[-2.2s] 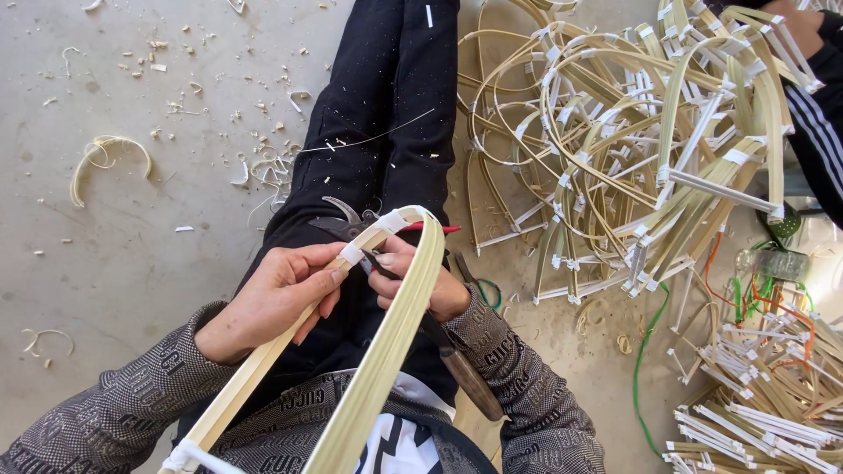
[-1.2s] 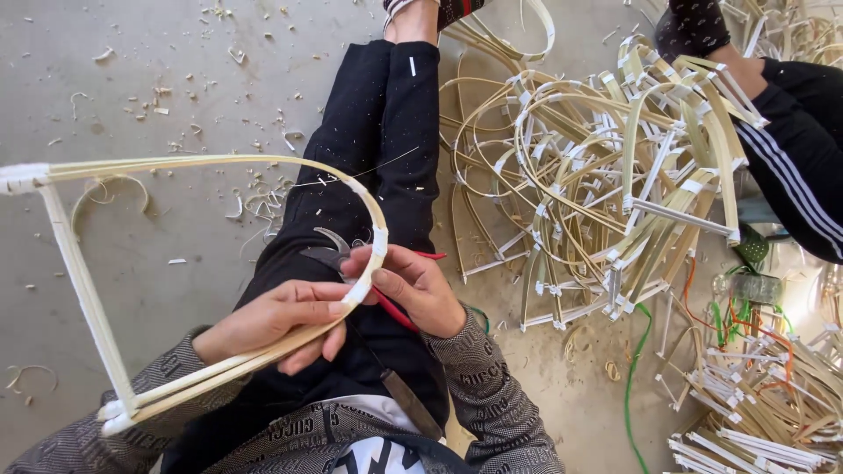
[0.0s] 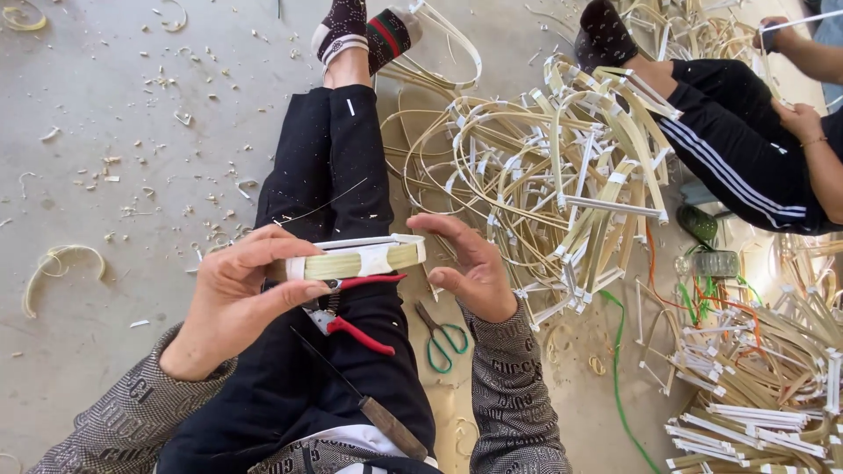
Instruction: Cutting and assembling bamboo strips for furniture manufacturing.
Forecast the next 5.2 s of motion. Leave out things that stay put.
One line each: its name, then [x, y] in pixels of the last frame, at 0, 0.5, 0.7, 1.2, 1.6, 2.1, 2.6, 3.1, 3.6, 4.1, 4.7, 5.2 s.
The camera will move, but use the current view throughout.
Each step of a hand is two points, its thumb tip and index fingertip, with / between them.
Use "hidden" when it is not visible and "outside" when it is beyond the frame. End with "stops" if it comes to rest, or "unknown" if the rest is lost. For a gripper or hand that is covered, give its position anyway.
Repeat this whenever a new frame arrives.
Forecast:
bamboo arch frame with white crossbars: [353, 258] [342, 253] [343, 256] [344, 270] [365, 283] [383, 283] [632, 207] [582, 194] stops
bamboo arch frame with white crossbars: hidden hidden hidden hidden hidden hidden hidden hidden hidden outside [53, 150] [306, 231]
left hand: [318, 290]/[322, 255] [276, 262]/[283, 230] [274, 268]/[281, 236] [280, 285]/[286, 252] [294, 300]/[324, 282] [336, 305]/[344, 312] [140, 191]/[142, 163] [15, 66]/outside outside outside outside [207, 221]/[198, 149]
right hand: [428, 276]/[419, 221] [409, 260]/[407, 233] [408, 260]/[408, 235] [404, 271]/[405, 247] [419, 288]/[415, 258] [429, 286]/[421, 258] [672, 268]/[659, 260] [355, 284]/[355, 257] [354, 278]/[347, 256] [336, 268]/[332, 244] [363, 262]/[364, 238] [357, 267]/[384, 235]

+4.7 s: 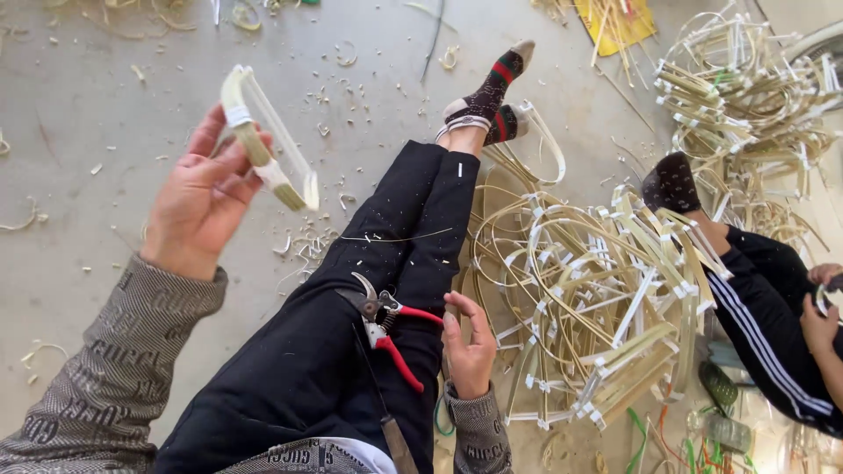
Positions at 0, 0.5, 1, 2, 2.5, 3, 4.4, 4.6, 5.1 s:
bamboo arch frame with white crossbars: [270, 142] [450, 279] [489, 322] [469, 326] [479, 323] [459, 334] [413, 226] [327, 192] [458, 289]
left hand: [231, 143]/[225, 104] [406, 249]/[399, 188] [443, 334]/[463, 293] [422, 322]/[436, 290] [428, 308]/[446, 276] [446, 351]/[443, 347] [380, 241]/[398, 242] [401, 271]/[425, 279] [408, 291]/[421, 283]
right hand: [447, 314]/[454, 293] [469, 323]/[502, 304] [529, 341]/[544, 321] [516, 359]/[527, 339] [516, 367]/[528, 340] [467, 351]/[462, 345] [584, 341]/[576, 327] [509, 314]/[500, 299] [460, 302]/[457, 282]

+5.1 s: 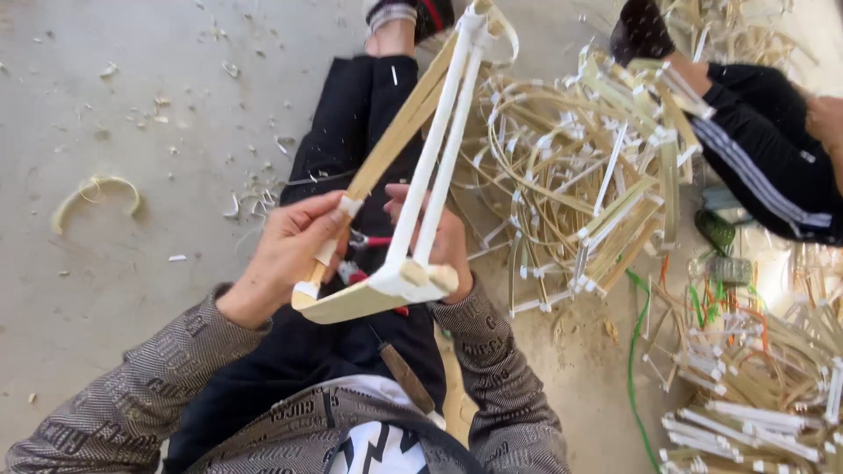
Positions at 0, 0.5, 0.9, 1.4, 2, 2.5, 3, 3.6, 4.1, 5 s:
bamboo arch frame with white crossbars: [395, 198] [259, 219] [336, 227] [355, 250] [404, 259] [414, 271] [396, 239] [403, 251] [389, 234] [395, 254]
wooden-handled knife: [385, 346] [385, 346] [375, 316] [376, 326] [357, 323] [363, 326] [376, 322] [382, 332] [372, 329] [378, 342]
left hand: [338, 214]/[355, 202] [298, 255]/[310, 240] [302, 261]/[317, 249] [297, 286]/[315, 265] [311, 297]/[330, 277] [312, 299]/[334, 279] [313, 296]/[334, 279] [318, 301]/[339, 286] [316, 301]/[337, 293] [319, 313]/[342, 300]
right hand: [399, 211]/[394, 191] [448, 282]/[452, 278] [387, 302]/[391, 288] [362, 329]/[367, 291] [346, 334]/[336, 281] [358, 330]/[335, 289] [360, 324]/[347, 280] [364, 328]/[344, 281] [364, 337]/[350, 289] [365, 349]/[351, 310]

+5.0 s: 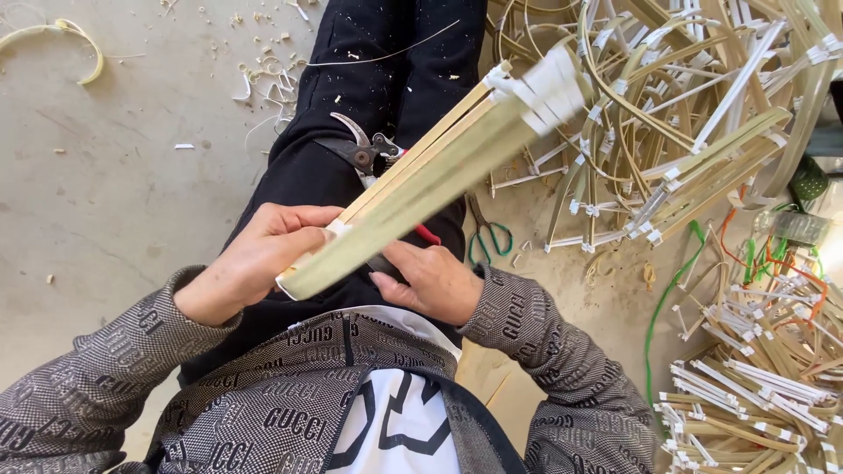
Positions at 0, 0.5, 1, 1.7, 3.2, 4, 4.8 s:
bamboo arch frame with white crossbars: [428, 178] [435, 172] [457, 220] [369, 114] [355, 175] [364, 204] [371, 163]
wooden-handled knife: [391, 270] [422, 317] [385, 257] [363, 213] [418, 276] [391, 257] [412, 300]
left hand: [330, 236]/[358, 223] [332, 226]/[357, 207] [342, 228]/[359, 213] [317, 193]/[338, 185] [331, 195]/[354, 184] [327, 190]/[343, 152] [322, 188]/[341, 160]
right hand: [379, 284]/[368, 237] [379, 259]/[355, 213] [362, 250]/[350, 208] [343, 222]/[336, 169] [390, 195]/[361, 163] [348, 222]/[340, 179] [358, 222]/[343, 181]

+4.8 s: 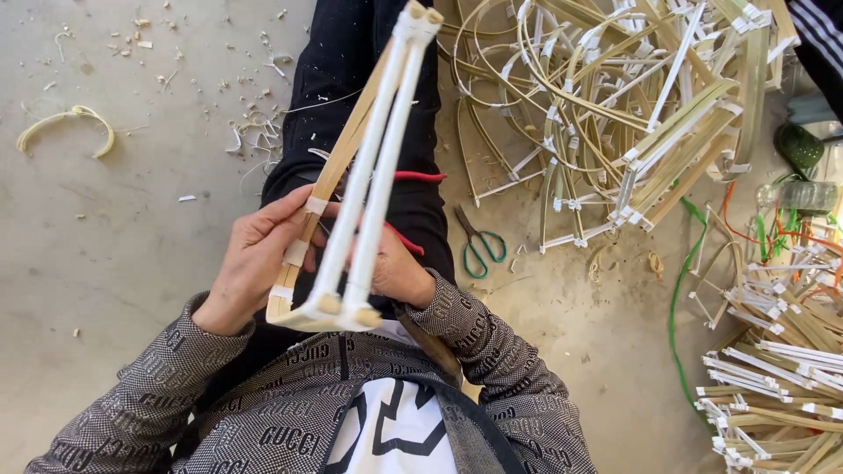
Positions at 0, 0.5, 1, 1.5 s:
bamboo arch frame with white crossbars: [345, 191] [358, 215] [383, 251] [410, 255]
wooden-handled knife: [399, 313] [401, 316] [384, 291] [343, 250]

